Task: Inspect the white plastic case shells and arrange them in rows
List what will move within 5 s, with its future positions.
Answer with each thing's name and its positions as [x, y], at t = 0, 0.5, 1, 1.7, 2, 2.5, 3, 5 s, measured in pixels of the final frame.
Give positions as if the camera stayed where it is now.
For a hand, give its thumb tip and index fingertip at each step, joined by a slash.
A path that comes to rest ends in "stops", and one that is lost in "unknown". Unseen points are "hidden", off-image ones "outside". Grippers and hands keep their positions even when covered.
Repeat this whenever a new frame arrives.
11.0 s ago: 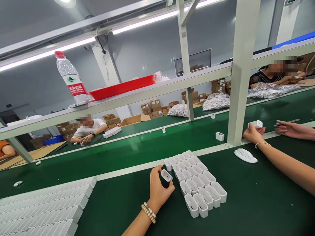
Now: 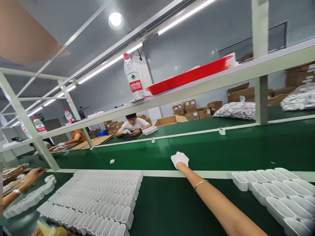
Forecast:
white plastic case shell: hidden [176, 198] [191, 208] [205, 217] [208, 216] [209, 214] [236, 216] outside
white insert with circuit board: [174, 158] [186, 159] [310, 223] outside [302, 235] [290, 231] [288, 224] hidden
right hand: [170, 157]/[173, 157] [180, 163]/[178, 153] outside/[275, 202] outside/[279, 222] outside/[273, 222] outside outside/[245, 202] unknown

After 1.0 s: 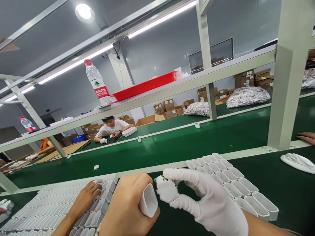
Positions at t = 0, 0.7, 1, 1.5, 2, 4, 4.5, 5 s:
white plastic case shell: [133, 197] [152, 201] [152, 199] [153, 198] [155, 195] [246, 152] stops
white insert with circuit board: [166, 189] [164, 197] [163, 196] [162, 195] [161, 192] hidden hidden hidden
right hand: [165, 203]/[162, 181] [165, 212]/[158, 192] [164, 210]/[158, 193] [162, 206]/[158, 206] [165, 202]/[154, 184] unknown

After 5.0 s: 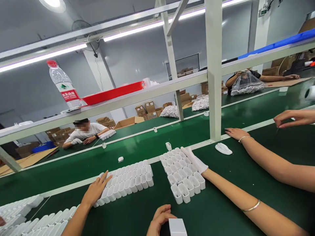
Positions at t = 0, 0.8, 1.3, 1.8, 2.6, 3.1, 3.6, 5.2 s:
white plastic case shell: hidden hidden hidden hidden hidden outside outside [148, 232]
white insert with circuit board: [121, 159] [121, 159] [121, 159] [121, 159] [137, 151] [134, 198] [144, 217] [152, 228]
right hand: [186, 147]/[177, 150] [186, 147]/[178, 148] [186, 147]/[178, 148] [161, 152]/[157, 146] [139, 152]/[141, 151] [151, 217]/[138, 194] outside/[131, 202] outside/[129, 202]

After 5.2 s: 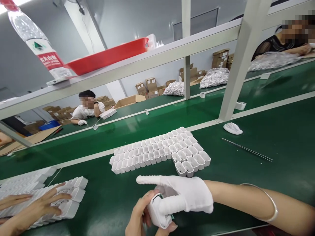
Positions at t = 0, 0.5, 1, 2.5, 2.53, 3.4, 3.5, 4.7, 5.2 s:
white plastic case shell: [157, 211] [168, 211] [174, 212] [198, 231] [198, 231] hidden hidden [253, 101] [253, 101]
white insert with circuit board: [162, 210] [162, 212] [169, 213] [183, 233] [183, 233] hidden hidden hidden hidden
right hand: [158, 222]/[135, 180] [168, 231]/[143, 187] outside/[157, 215] [183, 235]/[165, 225] [184, 234]/[165, 222] [177, 124]/[178, 123] [177, 121]/[178, 122] [200, 137]/[196, 131] [199, 136]/[194, 130]

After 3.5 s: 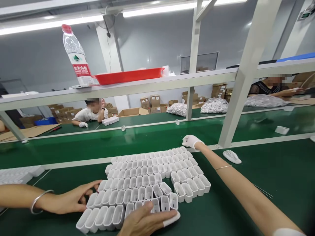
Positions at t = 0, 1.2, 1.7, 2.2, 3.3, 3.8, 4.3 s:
left hand: [108, 212]/[116, 195] [94, 197]/[92, 191] unknown
right hand: [178, 140]/[179, 140] [200, 159]/[196, 152] [199, 157]/[194, 151] [199, 158]/[192, 152] [197, 164]/[192, 150] [197, 158]/[190, 151] [192, 150]/[187, 146]

